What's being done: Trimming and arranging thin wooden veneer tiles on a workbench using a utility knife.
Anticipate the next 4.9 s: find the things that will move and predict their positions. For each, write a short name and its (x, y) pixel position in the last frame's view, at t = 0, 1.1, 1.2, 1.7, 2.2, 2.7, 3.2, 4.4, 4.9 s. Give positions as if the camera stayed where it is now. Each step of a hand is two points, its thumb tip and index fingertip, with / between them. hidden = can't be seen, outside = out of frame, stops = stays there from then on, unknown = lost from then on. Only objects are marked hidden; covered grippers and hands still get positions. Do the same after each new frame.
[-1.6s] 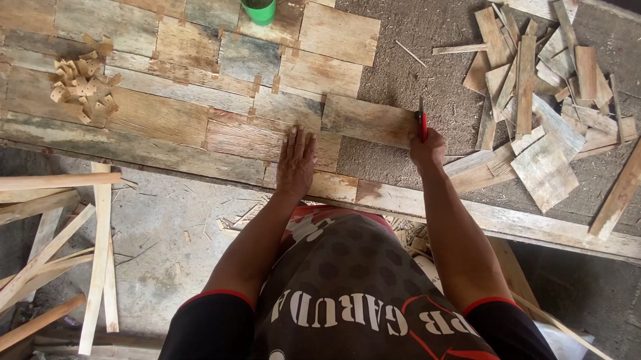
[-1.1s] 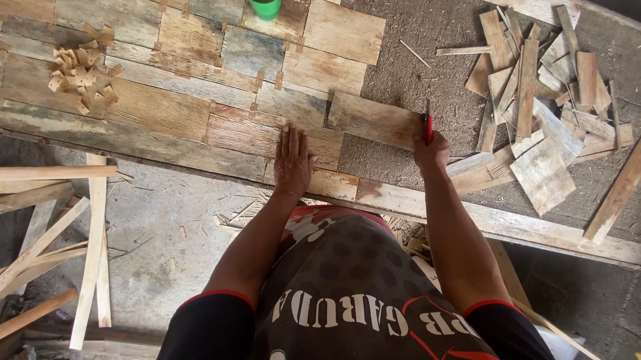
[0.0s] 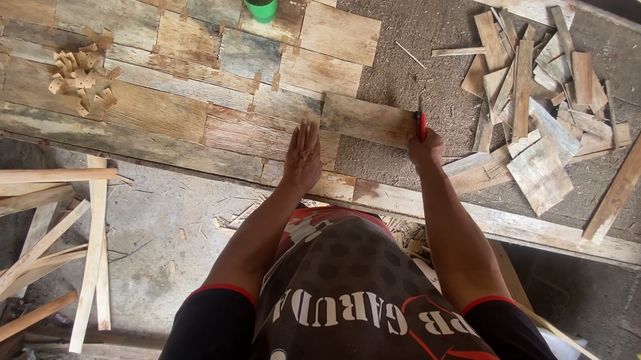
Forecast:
red utility knife: (422, 124) (422, 124) (422, 124) (421, 124) (419, 124) (407, 115) (350, 108) (347, 105) (354, 101)
left hand: (316, 154)/(314, 128) (313, 153)/(318, 124) (315, 154)/(318, 124) (314, 153)/(322, 127) (335, 145)/(331, 115) (336, 146)/(334, 120) (339, 144)/(335, 121) (341, 146)/(338, 119) (342, 135)/(327, 134)
right hand: (408, 135)/(413, 136) (409, 134)/(416, 138) (409, 133)/(415, 137) (406, 136)/(416, 140) (405, 138)/(421, 133) (411, 116)/(408, 114) (358, 109)/(351, 106) (365, 109)/(355, 105) (362, 104)/(358, 100)

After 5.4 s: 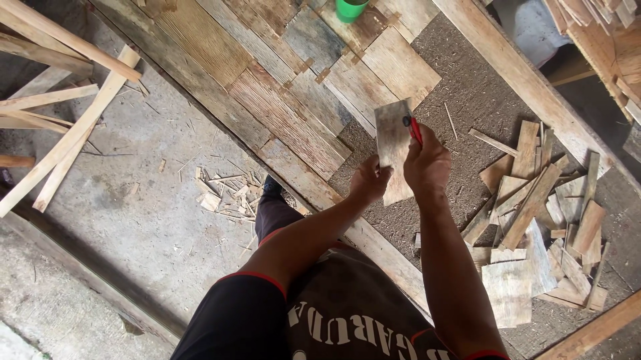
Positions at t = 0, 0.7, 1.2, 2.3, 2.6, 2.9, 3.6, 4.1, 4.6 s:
rectangular wood veneer tile: (395, 150) (419, 159) (418, 157) (414, 153) stops
red utility knife: (415, 130) (449, 146) (444, 145) (435, 138) stops
left hand: (391, 168)/(384, 172) (390, 169)/(400, 158) (386, 204)/(396, 176) (385, 195)/(400, 172) (380, 188)/(400, 173) (382, 187)/(399, 172) (381, 186)/(398, 173) (384, 188)/(399, 174) (385, 192)/(399, 172)
right hand: (419, 136)/(418, 126) (443, 162)/(463, 133) (439, 158)/(459, 137) (427, 166)/(448, 134) (429, 163)/(447, 134) (429, 158)/(447, 132) (432, 158)/(446, 132) (441, 171)/(437, 135) (437, 168)/(433, 133)

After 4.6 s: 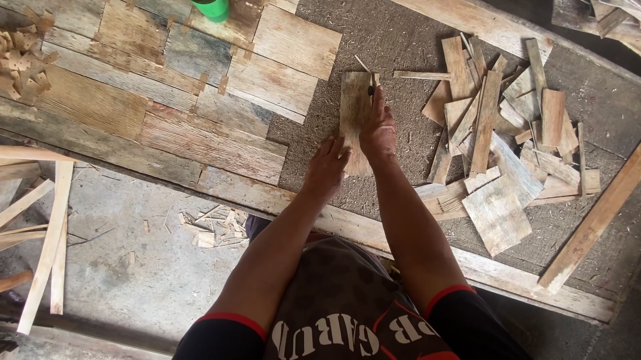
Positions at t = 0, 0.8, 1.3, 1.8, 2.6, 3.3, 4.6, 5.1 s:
red utility knife: (373, 97) (372, 97) (373, 99) (373, 109) (371, 132) (370, 155) (372, 201) (379, 181)
left hand: (345, 171)/(350, 147) (343, 166)/(350, 146) (343, 166)/(351, 144) (346, 168)/(351, 146) (346, 168)/(352, 148) (346, 166)/(353, 148) (348, 171)/(354, 148) (341, 156)/(357, 149)
right hand: (388, 126)/(370, 93) (377, 120)/(383, 85) (382, 127)/(384, 89) (378, 137)/(384, 99) (377, 166)/(382, 124) (376, 188)/(380, 146) (380, 230)/(380, 193) (387, 201)/(385, 173)

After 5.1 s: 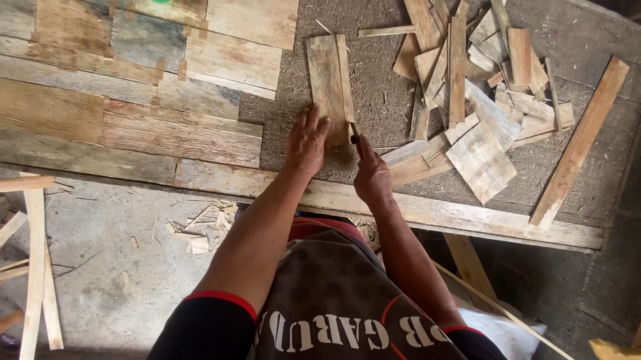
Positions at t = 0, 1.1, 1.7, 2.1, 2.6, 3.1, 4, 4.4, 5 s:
rectangular wood veneer tile: (330, 90) (327, 86) (328, 84) (327, 85) (326, 85) (320, 88) (317, 90) (297, 104) (286, 104)
red utility knife: (357, 143) (348, 147) (347, 148) (348, 157) (376, 146) (366, 112) (447, 156) (384, 148) (341, 112)
narrow veneer offcut strip: hidden hidden hidden hidden (346, 85) (338, 82) (432, 95) stops
left hand: (315, 127)/(329, 116) (311, 136)/(339, 119) (315, 137)/(339, 118) (314, 135)/(339, 117) (311, 134)/(336, 115) (309, 131)/(331, 114) (324, 116)/(334, 113) (324, 125)/(325, 95) (312, 108)/(329, 101)
right hand: (368, 161)/(361, 133) (355, 163)/(354, 138) (357, 176)/(355, 140) (360, 187)/(354, 148) (375, 165)/(367, 142) (349, 130)/(354, 130) (410, 172)/(427, 161) (382, 167)/(377, 155) (345, 144)/(349, 108)

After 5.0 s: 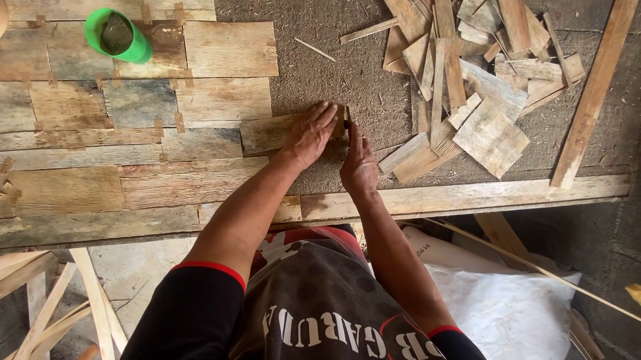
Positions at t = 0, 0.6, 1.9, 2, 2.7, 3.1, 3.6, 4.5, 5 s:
red utility knife: (349, 129) (349, 131) (346, 128) (345, 128) (348, 141) (353, 152) (344, 127) (373, 143) (403, 147)
left hand: (319, 129)/(334, 117) (319, 130)/(337, 117) (318, 132)/(340, 116) (316, 132)/(338, 116) (316, 127)/(340, 112) (316, 127)/(336, 113) (320, 129)/(337, 116) (319, 122)/(337, 112) (328, 132)/(353, 116)
right hand: (357, 159)/(356, 124) (357, 154)/(357, 123) (354, 156)/(354, 121) (355, 156)/(352, 121) (359, 163)/(352, 135) (358, 165)/(350, 148) (352, 152)/(349, 120) (379, 162)/(365, 138) (368, 147)/(376, 132)

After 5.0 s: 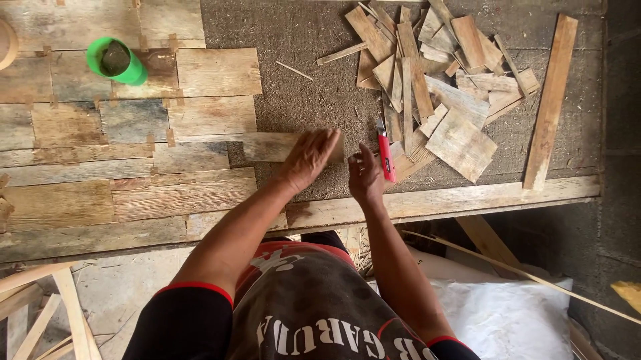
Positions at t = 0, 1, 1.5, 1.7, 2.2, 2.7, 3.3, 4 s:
left hand: (316, 144)/(338, 127) (234, 175)/(232, 162) (235, 178)/(241, 159) (239, 177)/(239, 158) (237, 180)/(239, 158) (227, 176)/(243, 157) (230, 175)/(239, 157) (247, 161)/(243, 156)
right hand: (355, 157)/(361, 142) (338, 153)/(336, 152) (336, 151)/(337, 151) (334, 148)/(336, 147) (337, 147)/(337, 146) (338, 146)/(339, 146) (337, 148)/(341, 146) (325, 150)/(333, 133)

